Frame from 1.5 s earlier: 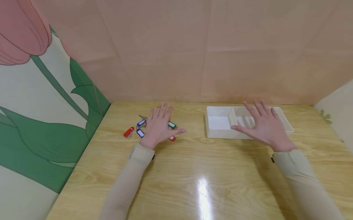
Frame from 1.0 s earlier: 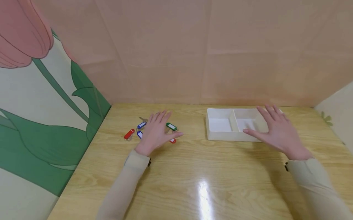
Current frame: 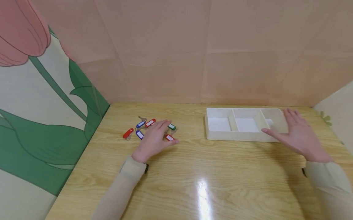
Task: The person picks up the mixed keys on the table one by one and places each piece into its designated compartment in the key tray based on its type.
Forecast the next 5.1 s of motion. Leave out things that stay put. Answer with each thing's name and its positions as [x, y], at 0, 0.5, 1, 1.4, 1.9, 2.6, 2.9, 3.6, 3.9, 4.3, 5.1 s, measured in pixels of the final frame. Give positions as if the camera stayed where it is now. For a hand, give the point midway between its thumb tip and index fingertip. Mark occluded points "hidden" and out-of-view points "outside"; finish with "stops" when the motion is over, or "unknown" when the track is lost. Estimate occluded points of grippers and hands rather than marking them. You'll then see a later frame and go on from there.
white three-compartment tray: [248, 125] [248, 125] [245, 125] [235, 129] [230, 134] [228, 137] stops
key with green tag: [172, 127] [172, 127] [172, 127] [172, 126] [171, 128] [173, 126] [173, 126] [171, 128] [171, 125] [172, 122] [174, 117]
left hand: [181, 131] [182, 128] [182, 124] [181, 125] [177, 127] [176, 125] [176, 126] [173, 126] [175, 124] [175, 119] [177, 115]
right hand: [282, 120] [288, 122] [283, 123] [275, 127] [270, 133] unknown

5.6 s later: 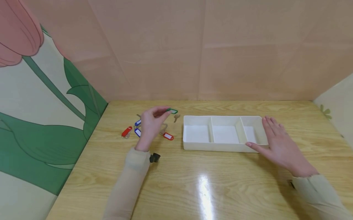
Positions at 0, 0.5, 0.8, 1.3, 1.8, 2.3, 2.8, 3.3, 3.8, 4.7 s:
white three-compartment tray: [226, 134] [226, 134] [226, 134] [226, 134] [225, 133] [219, 131] stops
key with green tag: [174, 112] [178, 111] [181, 112] [188, 113] [190, 113] [189, 113] [196, 112] [205, 114] [214, 117] [223, 121]
left hand: [177, 110] [181, 109] [183, 110] [190, 112] [192, 112] [192, 111] [199, 110] [210, 112] [219, 115] [228, 118]
right hand: [264, 131] [264, 131] [264, 131] [264, 131] [264, 131] [257, 129] unknown

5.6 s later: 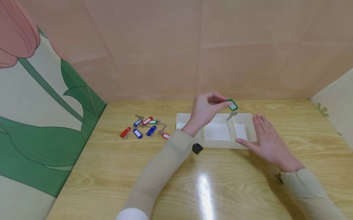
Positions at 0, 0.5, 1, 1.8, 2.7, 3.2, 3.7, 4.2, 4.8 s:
key with green tag: [232, 106] [242, 107] [244, 113] [242, 131] stops
left hand: [236, 102] [246, 101] [248, 107] [246, 105] [242, 102] [236, 101] [228, 101] [215, 102] [204, 103]

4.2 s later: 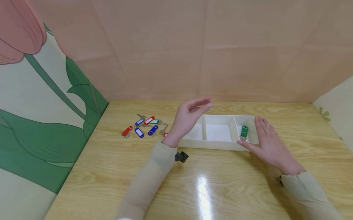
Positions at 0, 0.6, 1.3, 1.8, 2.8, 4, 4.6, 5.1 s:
left hand: [217, 102] [206, 103] [188, 104] [174, 107] [165, 111] [164, 116] [161, 116] [158, 115]

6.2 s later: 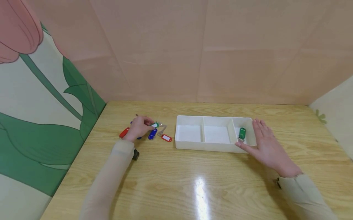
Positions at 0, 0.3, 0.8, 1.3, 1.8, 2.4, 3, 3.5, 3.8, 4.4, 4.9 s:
key with green tag: [156, 125] [155, 127] [156, 130] [156, 131] [157, 127] [158, 124] [159, 124] [159, 121] [159, 120] [157, 119] [156, 118]
left hand: [161, 125] [161, 127] [159, 131] [161, 130] [161, 125] [162, 121] [163, 120] [164, 118] [164, 117] [161, 115] [159, 115]

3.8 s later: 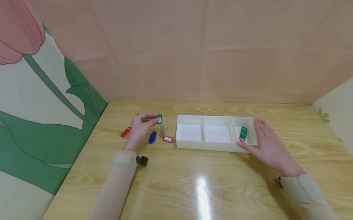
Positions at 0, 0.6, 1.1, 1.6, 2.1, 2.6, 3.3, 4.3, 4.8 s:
key with green tag: [160, 120] [158, 118] [156, 118] [157, 116] [157, 115] [160, 115] [165, 116] [176, 119] [181, 122]
left hand: [165, 117] [162, 115] [160, 114] [161, 113] [162, 112] [164, 112] [168, 113] [180, 118] [186, 120]

